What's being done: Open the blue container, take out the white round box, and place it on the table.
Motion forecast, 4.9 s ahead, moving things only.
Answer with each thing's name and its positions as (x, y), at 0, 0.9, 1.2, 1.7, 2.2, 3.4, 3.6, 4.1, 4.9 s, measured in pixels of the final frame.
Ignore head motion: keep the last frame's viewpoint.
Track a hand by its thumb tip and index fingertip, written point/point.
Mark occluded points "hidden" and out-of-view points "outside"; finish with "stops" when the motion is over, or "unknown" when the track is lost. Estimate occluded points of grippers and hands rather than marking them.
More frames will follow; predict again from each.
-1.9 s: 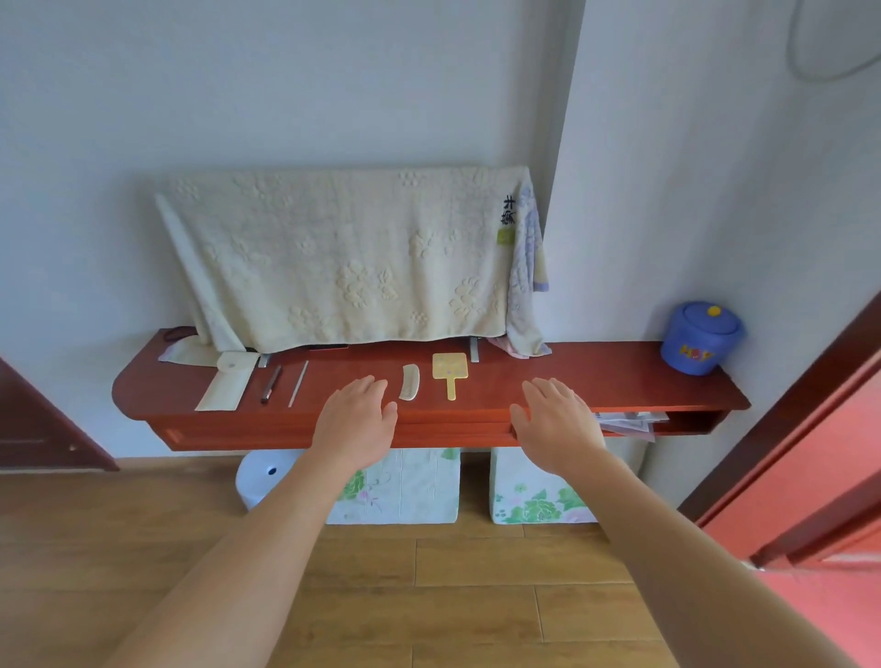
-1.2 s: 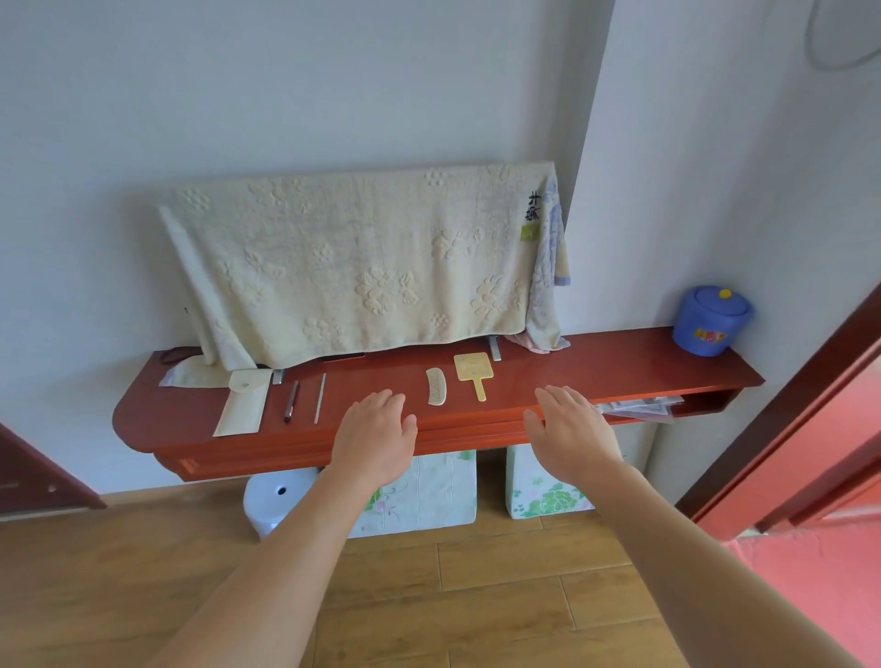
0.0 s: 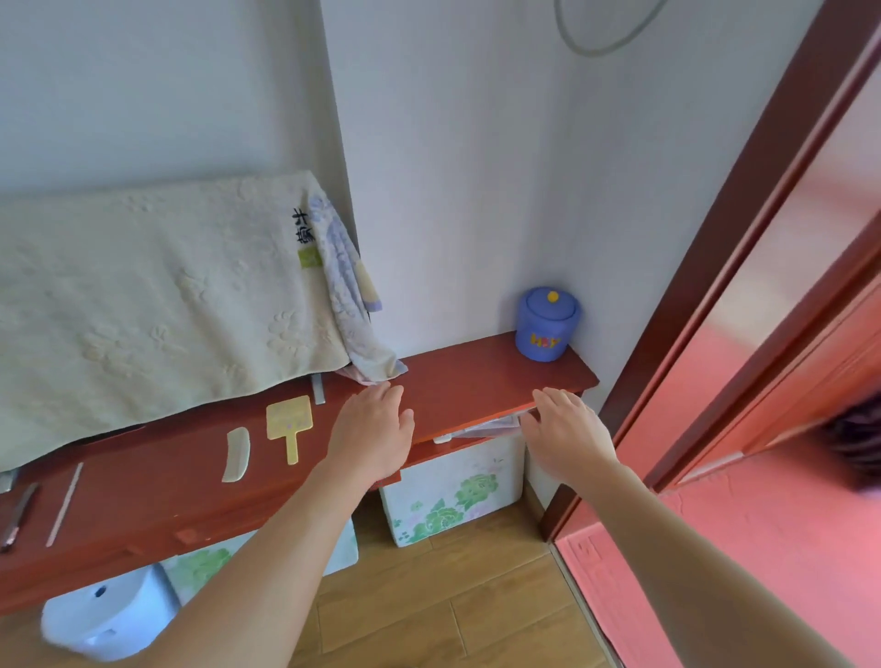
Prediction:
blue lid with yellow knob: (551, 302) (551, 302) (551, 302) (556, 302) (556, 305) (499, 345) (502, 352) stops
left hand: (408, 404)/(400, 384) (508, 293)/(501, 286) (532, 291)/(533, 281) (552, 298)/(557, 292) (556, 292)/(560, 296) (491, 338)/(495, 340) (496, 345)/(498, 345) (503, 348)/(505, 346) (550, 301)/(547, 300)
right hand: (532, 413)/(539, 410) (578, 306)/(587, 295) (572, 308)/(583, 305) (554, 318)/(578, 310) (553, 320)/(576, 314) stops

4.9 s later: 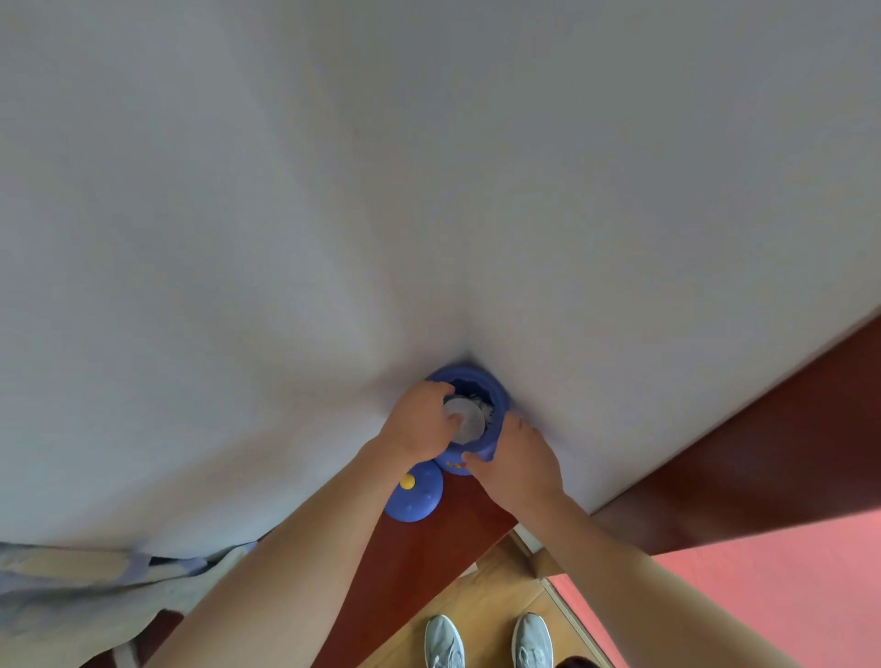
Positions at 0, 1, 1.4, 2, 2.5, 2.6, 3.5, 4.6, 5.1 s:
white round box: (465, 420) (477, 423) (476, 423) (427, 413) (361, 497) (354, 506) (355, 512) hidden (347, 515)
left hand: (455, 412)/(452, 403) (466, 420)/(477, 422) (461, 418)/(478, 414) (408, 411)/(422, 390) (339, 500)/(350, 479) (332, 508)/(339, 488) (334, 516)/(335, 502) (380, 490)/(370, 463) (410, 480)/(407, 461)

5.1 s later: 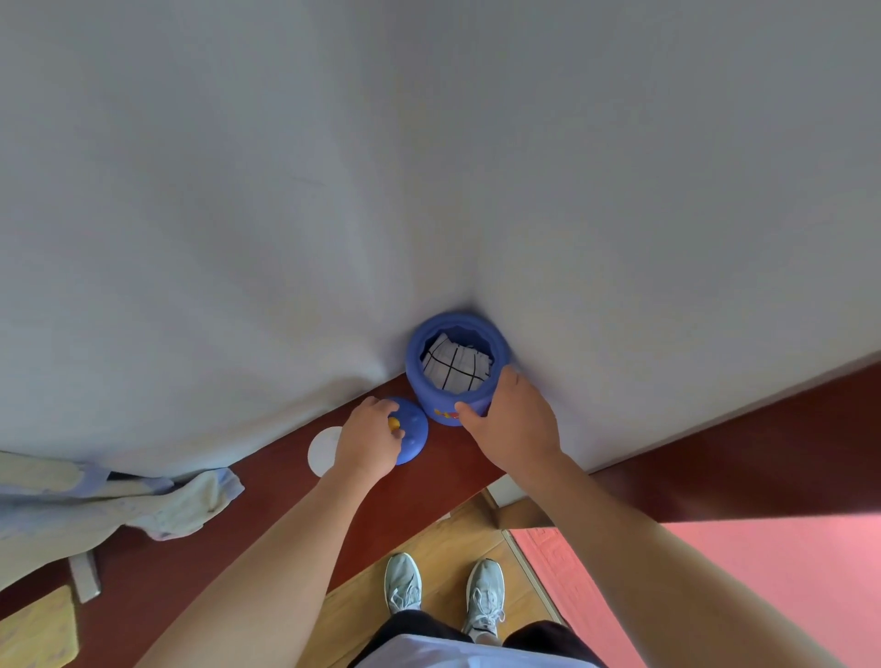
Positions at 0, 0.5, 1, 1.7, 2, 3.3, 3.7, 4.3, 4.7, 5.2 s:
blue lid with yellow knob: (402, 430) (401, 428) (378, 408) (458, 356) (466, 354) (467, 357) (458, 358) stops
left hand: (394, 425)/(393, 406) (391, 425)/(392, 415) (366, 409)/(370, 398) (445, 354)/(441, 355) (456, 349)/(450, 354) (456, 354)/(454, 355) (451, 352)/(447, 327) (403, 388)/(381, 349) (371, 422)/(344, 372) (265, 529)/(250, 483)
right hand: (460, 398)/(501, 373) (460, 398)/(500, 374) (460, 398)/(501, 374) (459, 399)/(493, 379) (461, 397)/(494, 378) (460, 399)/(492, 379) (459, 400)/(492, 378) (457, 401)/(498, 371) (446, 429)/(484, 374) (431, 518)/(451, 468)

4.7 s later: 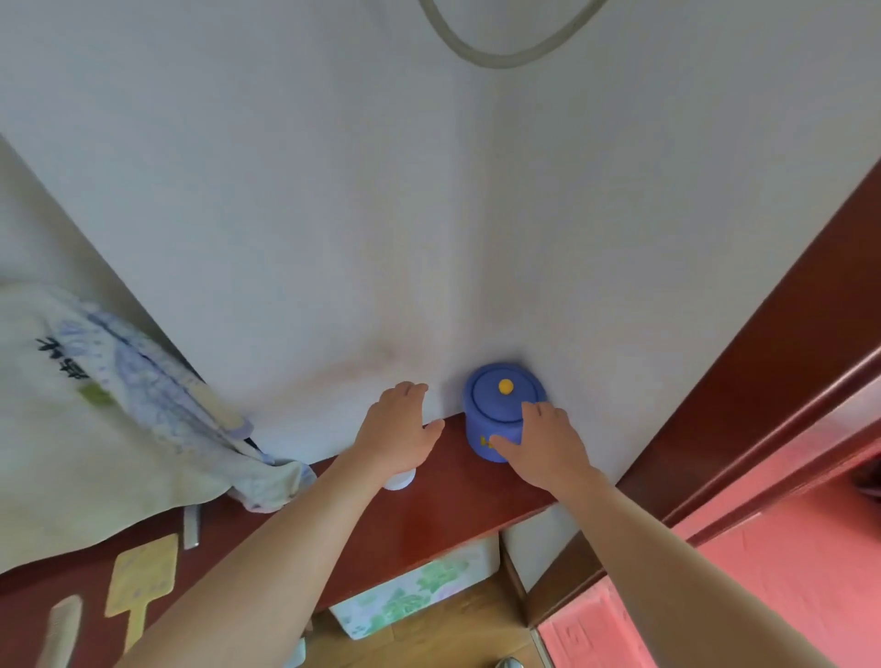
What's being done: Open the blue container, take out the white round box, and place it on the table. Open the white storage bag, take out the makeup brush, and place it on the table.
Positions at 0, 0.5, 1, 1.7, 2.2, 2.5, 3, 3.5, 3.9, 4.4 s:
left hand: (439, 415)/(423, 381) (365, 461)/(355, 437) outside/(170, 621) unknown
right hand: (492, 432)/(525, 400) (478, 476)/(495, 451) (381, 578)/(387, 544) outside outside outside outside outside outside outside

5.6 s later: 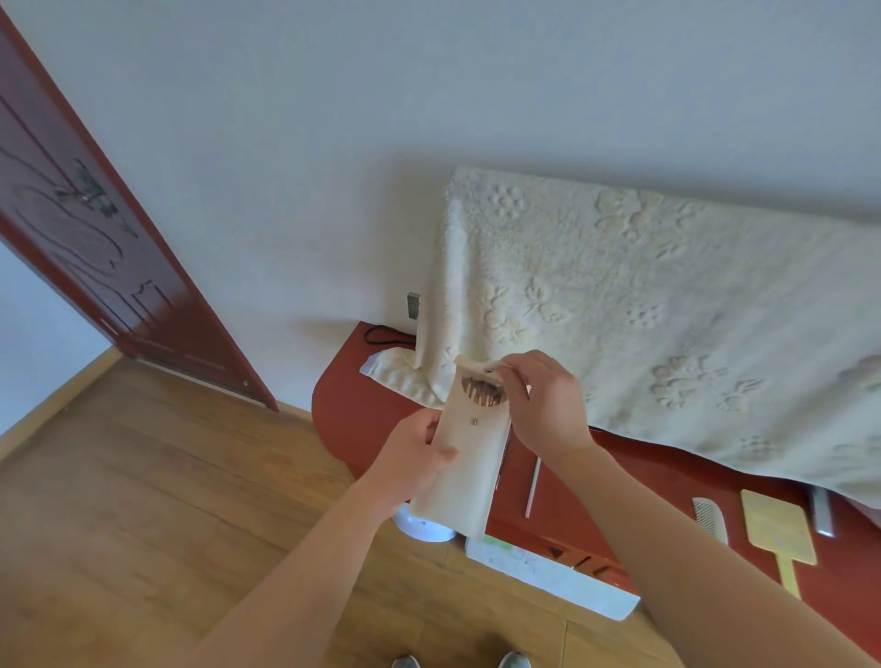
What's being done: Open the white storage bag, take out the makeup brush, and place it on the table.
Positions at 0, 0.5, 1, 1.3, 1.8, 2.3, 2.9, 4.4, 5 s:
white brush pouch with snap flap: (465, 448) (485, 435) (483, 425) (485, 413) (486, 411) (489, 416) (470, 432) (478, 423) (482, 431)
makeup brush in clear sleeve: hidden hidden hidden hidden hidden (517, 371) (527, 365) (570, 485) (569, 491)
left hand: (453, 454)/(460, 428) (466, 458)/(473, 425) (466, 446)/(469, 415) (471, 437)/(473, 406) (472, 433)/(475, 402) (470, 438)/(477, 408) (449, 452)/(460, 426) (466, 445)/(470, 418) (472, 451)/(474, 427)
right hand: (509, 365)/(502, 370) (536, 325)/(537, 340) (529, 323)/(529, 314) (536, 329)/(550, 298) (513, 368)/(512, 362) (532, 354)/(537, 365) (578, 322)/(574, 331) (585, 435)/(593, 445) (582, 445)/(588, 452)

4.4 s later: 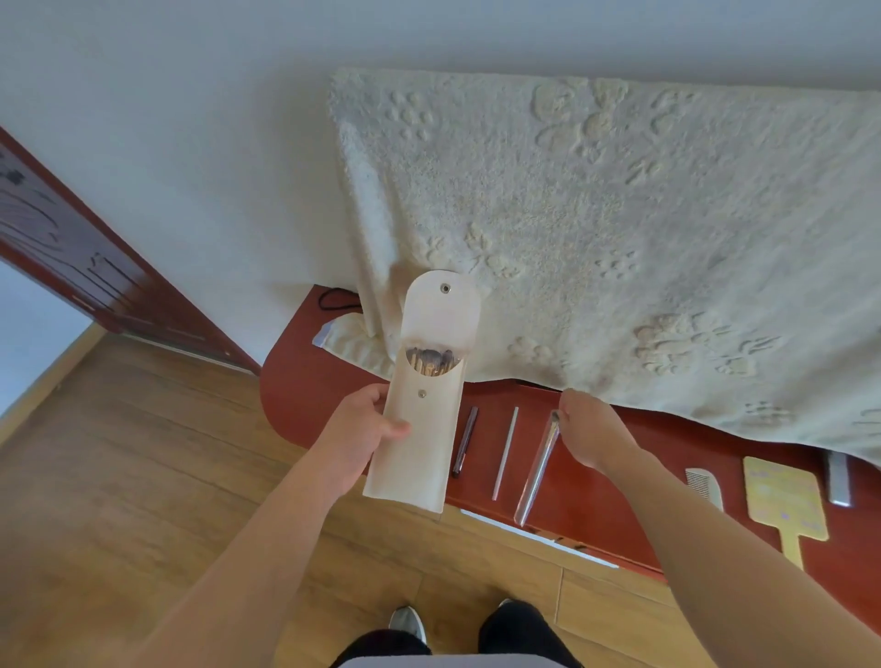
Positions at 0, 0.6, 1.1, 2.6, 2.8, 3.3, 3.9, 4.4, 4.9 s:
white brush pouch with snap flap: (420, 408) (425, 416) (430, 416) (410, 411) (406, 411) (396, 420) (390, 397) (440, 395) (447, 395)
makeup brush in clear sleeve: hidden hidden hidden hidden hidden (439, 344) (503, 344) (567, 458) (569, 482)
left hand: (405, 435)/(412, 401) (412, 442)/(417, 411) (414, 444)/(422, 414) (388, 439)/(403, 401) (383, 440)/(398, 400) (369, 448)/(388, 414) (371, 429)/(380, 393) (426, 429)/(431, 389) (434, 429)/(438, 396)
right hand: (559, 406)/(568, 417) (558, 415)/(565, 422) (559, 408)/(569, 418) (427, 363)/(438, 346) (423, 361)/(437, 352) (469, 300)/(473, 305) (553, 279)/(550, 284) (596, 397)/(592, 398) (590, 427)/(587, 428)

